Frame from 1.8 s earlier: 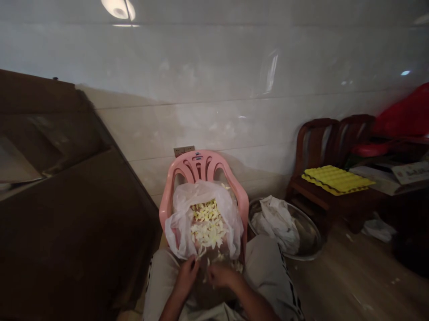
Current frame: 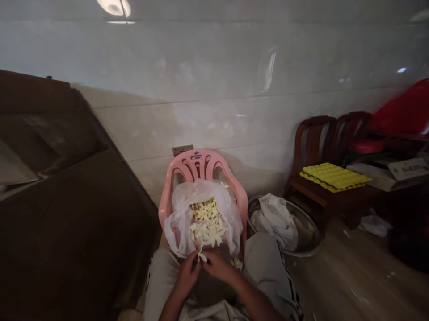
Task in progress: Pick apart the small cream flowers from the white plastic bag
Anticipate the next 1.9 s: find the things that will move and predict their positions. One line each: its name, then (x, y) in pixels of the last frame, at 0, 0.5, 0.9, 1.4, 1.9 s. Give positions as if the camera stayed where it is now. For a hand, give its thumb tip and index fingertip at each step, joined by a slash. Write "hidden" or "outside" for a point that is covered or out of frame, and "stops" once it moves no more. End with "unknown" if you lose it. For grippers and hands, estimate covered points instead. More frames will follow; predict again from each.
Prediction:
left hand: (200, 261)/(202, 250) (203, 265)/(207, 254) (200, 263)/(206, 258) (201, 264)/(207, 254) (201, 266)/(208, 254)
right hand: (205, 263)/(195, 260) (205, 272)/(197, 259) (203, 271)/(195, 252) (206, 261)/(197, 246) (203, 261)/(196, 248)

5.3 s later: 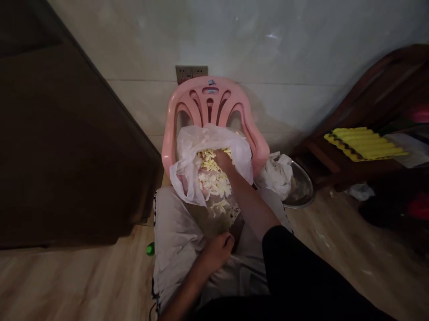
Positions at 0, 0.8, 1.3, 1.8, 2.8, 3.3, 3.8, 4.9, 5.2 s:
cream flower sprig: hidden hidden (210, 194) (210, 204) (216, 207) (213, 212) (214, 214) (208, 207) (207, 206)
left hand: (234, 238)/(237, 245) (230, 225)/(228, 230) (210, 202)/(209, 199) (209, 199)/(206, 213) (221, 209)/(213, 217) (213, 204)/(208, 216) (219, 209)/(214, 220) (215, 205)/(209, 213) (215, 206)/(210, 213)
right hand: (216, 157)/(214, 154) (220, 158)/(217, 160) (216, 182)/(214, 183) (214, 201)/(209, 201) (217, 212)/(217, 214) (221, 218)/(212, 215) (215, 216)/(213, 217) (218, 211)/(218, 213) (215, 214)/(214, 214)

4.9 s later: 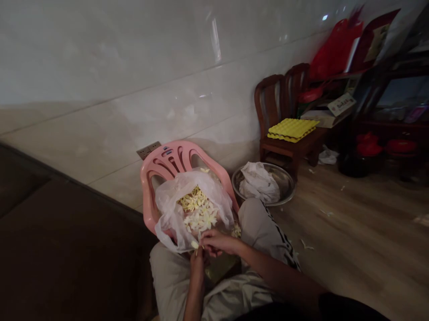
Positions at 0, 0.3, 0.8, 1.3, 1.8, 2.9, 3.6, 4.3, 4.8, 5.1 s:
right hand: (201, 244)/(202, 246) (200, 248)/(201, 249) (197, 241)/(202, 243) (197, 237)/(199, 244) (197, 245)/(202, 247) (201, 242)/(206, 248) (204, 242)/(206, 247) (208, 237)/(206, 242) stops

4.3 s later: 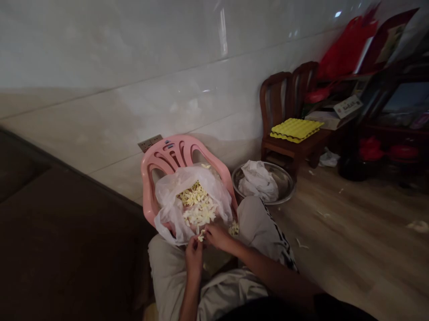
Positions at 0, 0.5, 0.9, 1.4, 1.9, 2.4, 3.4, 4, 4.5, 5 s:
cream flower sprig: (200, 236) (199, 237) (199, 236) (196, 238) (197, 236) (192, 238) (194, 237) (194, 235) (198, 237) (205, 241)
left hand: (203, 237)/(203, 236) (201, 237)/(201, 235) (200, 236)/(200, 236) (197, 236)/(197, 237) (198, 236)/(198, 239) (193, 236)/(192, 237) (195, 238)/(194, 233) (194, 236)/(194, 235) (196, 235)/(197, 237) (205, 238)/(207, 240)
right hand: (206, 231)/(204, 236) (205, 232)/(204, 237) (205, 232)/(205, 236) (202, 238)/(205, 244) (204, 235)/(204, 240) (199, 237)/(198, 240) (200, 230)/(200, 234) (199, 233)/(196, 235) (202, 237)/(202, 238) (200, 233)/(200, 234)

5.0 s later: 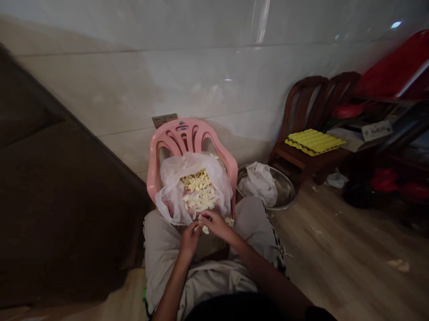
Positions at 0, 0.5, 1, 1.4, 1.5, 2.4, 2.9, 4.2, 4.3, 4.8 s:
right hand: (199, 218)/(199, 219) (202, 214)/(203, 217) (200, 218)/(205, 225) (201, 212)/(207, 221) (201, 212)/(207, 220) (202, 223)/(205, 228) (204, 221)/(204, 226) (199, 221)/(201, 224) (200, 221)/(203, 224) (205, 217)/(207, 222)

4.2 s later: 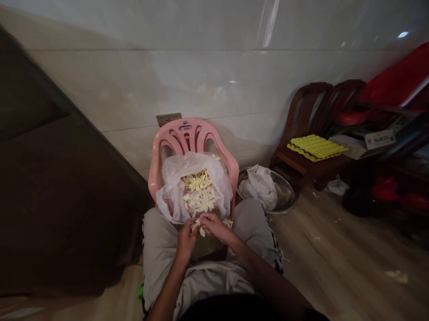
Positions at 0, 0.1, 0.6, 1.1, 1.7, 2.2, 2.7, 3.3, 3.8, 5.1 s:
left hand: (198, 224)/(199, 220) (199, 224)/(199, 222) (197, 223)/(196, 224) (193, 220)/(194, 221) (195, 221)/(194, 222) (192, 219)/(192, 223) (195, 222)/(195, 230) (198, 224)/(199, 228) (197, 227)/(202, 221) (195, 231)/(203, 221)
right hand: (199, 220)/(201, 224) (200, 220)/(202, 224) (205, 217)/(207, 222) (201, 221)/(204, 227) (200, 218)/(200, 221) (199, 225)/(203, 231) (202, 227)/(203, 232) (203, 221)/(204, 226) stops

